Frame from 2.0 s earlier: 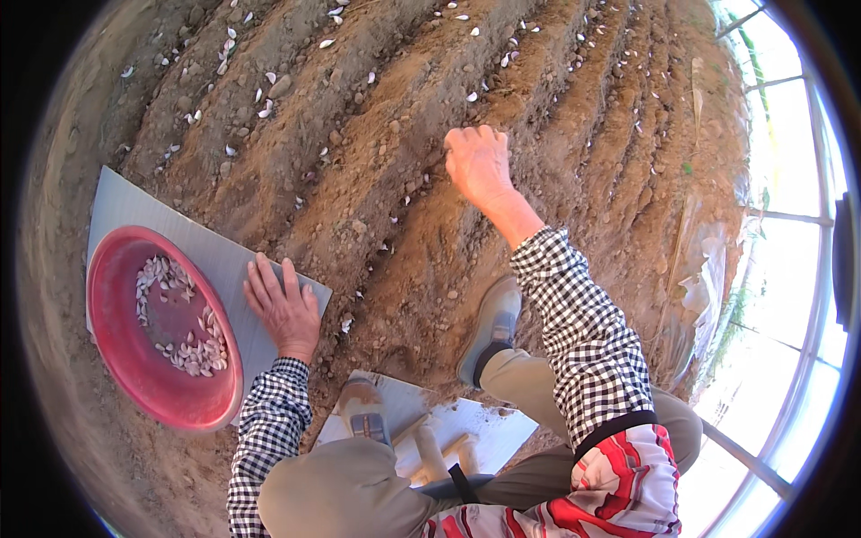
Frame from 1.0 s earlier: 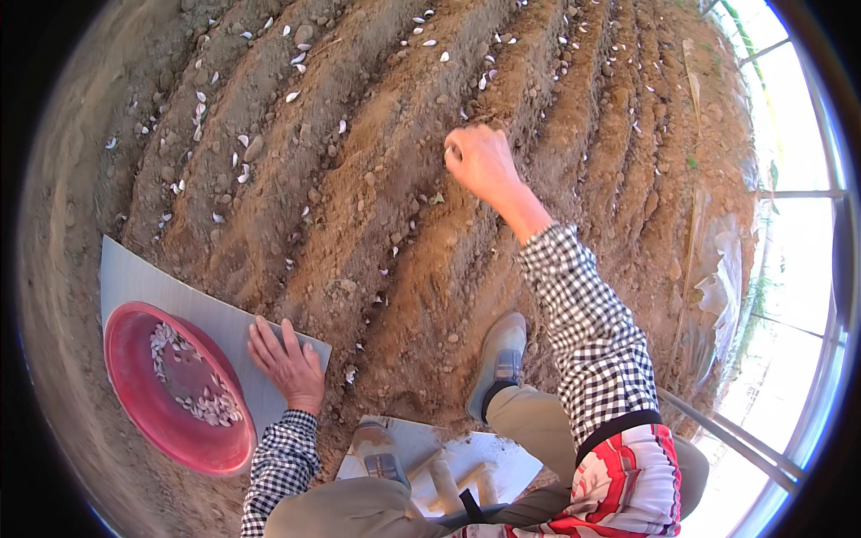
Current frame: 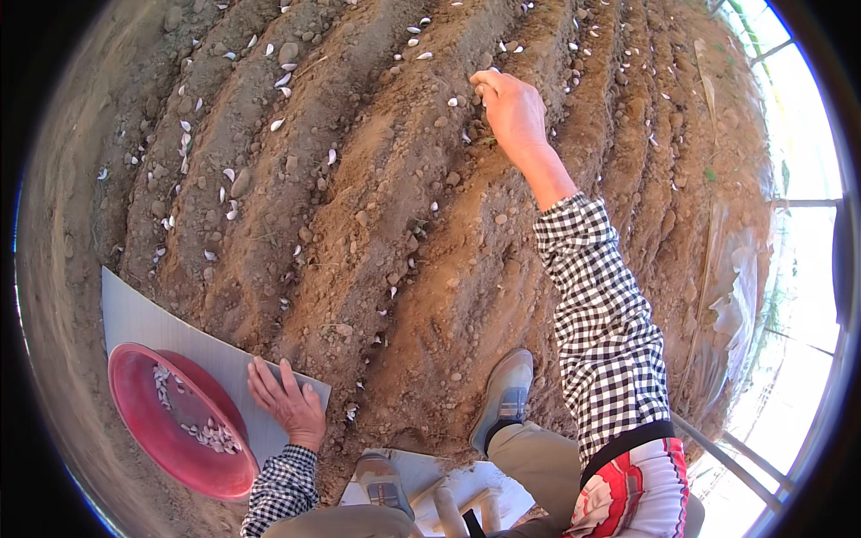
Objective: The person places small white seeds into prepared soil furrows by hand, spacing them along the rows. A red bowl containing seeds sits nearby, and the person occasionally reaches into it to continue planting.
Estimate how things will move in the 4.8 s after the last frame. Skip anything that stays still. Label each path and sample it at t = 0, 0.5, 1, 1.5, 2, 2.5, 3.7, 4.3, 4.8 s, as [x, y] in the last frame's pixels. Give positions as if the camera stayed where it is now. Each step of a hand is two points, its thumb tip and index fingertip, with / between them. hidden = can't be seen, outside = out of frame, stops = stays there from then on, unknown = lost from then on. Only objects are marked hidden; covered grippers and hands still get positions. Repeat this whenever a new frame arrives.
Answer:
white garlic clove: [452, 102] [453, 115] [454, 128] [455, 141] hidden hidden hidden hidden hidden
right hand: [477, 87]/[473, 83] [462, 149]/[463, 150] [463, 168]/[465, 163] [460, 148]/[464, 145] [471, 128]/[484, 130] [487, 111]/[488, 110] [480, 100]/[482, 103] [499, 94]/[494, 90] [480, 89]/[484, 93]

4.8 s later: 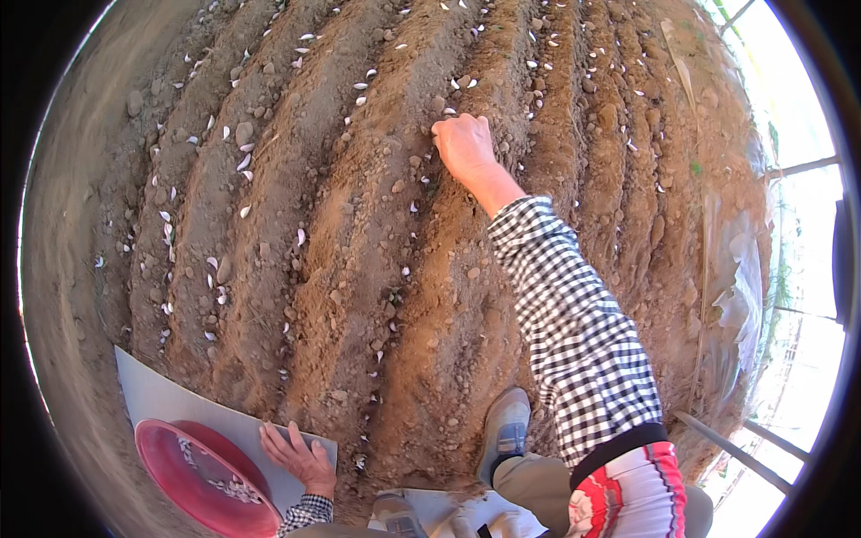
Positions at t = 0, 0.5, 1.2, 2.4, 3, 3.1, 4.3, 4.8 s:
left hand: [310, 441]/[283, 424] [292, 417]/[264, 404] [294, 419]/[266, 405] [295, 422]/[266, 407] [287, 421]/[259, 405] stops
right hand: [437, 135]/[443, 138] [449, 115]/[452, 115] [451, 93]/[452, 92] [461, 80]/[462, 80] [534, 122]/[532, 111] [531, 121]/[529, 110] [520, 151]/[517, 148] [507, 133]/[510, 113]

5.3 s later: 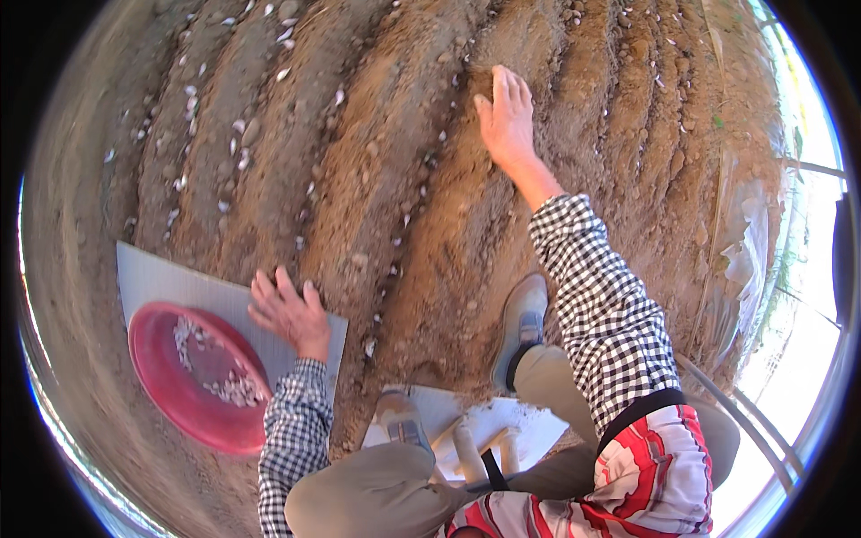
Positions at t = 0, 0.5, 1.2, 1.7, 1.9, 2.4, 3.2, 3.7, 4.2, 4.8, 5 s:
left hand: [304, 287]/[277, 269] [308, 284]/[281, 270] [308, 292]/[280, 276] [308, 279]/[283, 259] [364, 321]/[351, 295] [420, 329]/[413, 296] [445, 366]/[441, 329] [361, 397]/[366, 378] [325, 405]/[287, 386] [347, 402]/[310, 382] [345, 405]/[310, 384]
right hand: [477, 100]/[497, 69] [402, 187]/[399, 147] [448, 44]/[447, 26] [353, 215]/[347, 192] [369, 310]/[359, 287] [493, 229]/[480, 218] [514, 189]/[528, 169] [423, 383]/[406, 371] [446, 302]/[447, 290] [478, 306]/[481, 277] [458, 358]/[443, 335]

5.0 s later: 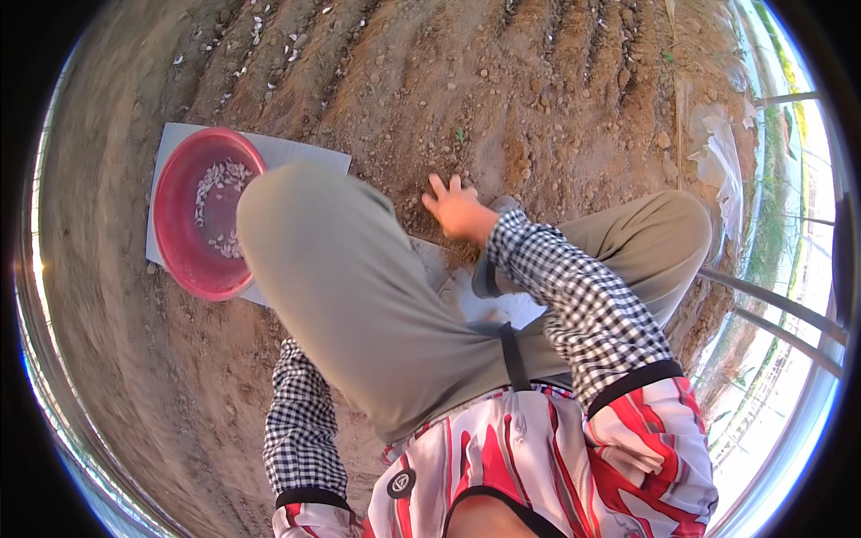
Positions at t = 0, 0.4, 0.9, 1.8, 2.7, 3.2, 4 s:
red plastic bowl of garlic cloves: [209, 213] [209, 213] [209, 213] [209, 213] [211, 199] [118, 149] [186, 120]
small stool with light blue seat: [471, 314] [471, 314] [471, 314] [461, 351] [418, 247] [216, 208] [233, 217]
white rectangular board: [464, 293] [464, 293] [464, 293] [464, 293] [464, 293] [464, 293] [444, 322]
left hand: [334, 286]/[303, 260] [335, 247]/[313, 216] [338, 263]/[307, 232] [339, 386]/[325, 357] [217, 282]/[216, 281] [86, 269]/[90, 268] [114, 204]/[131, 189]
right hand: [440, 221]/[426, 201] [488, 157]/[493, 144] [502, 50]/[512, 28] [466, 367]/[479, 347] [451, 273]/[465, 261] [212, 209]/[233, 220] [380, 302]/[395, 284]

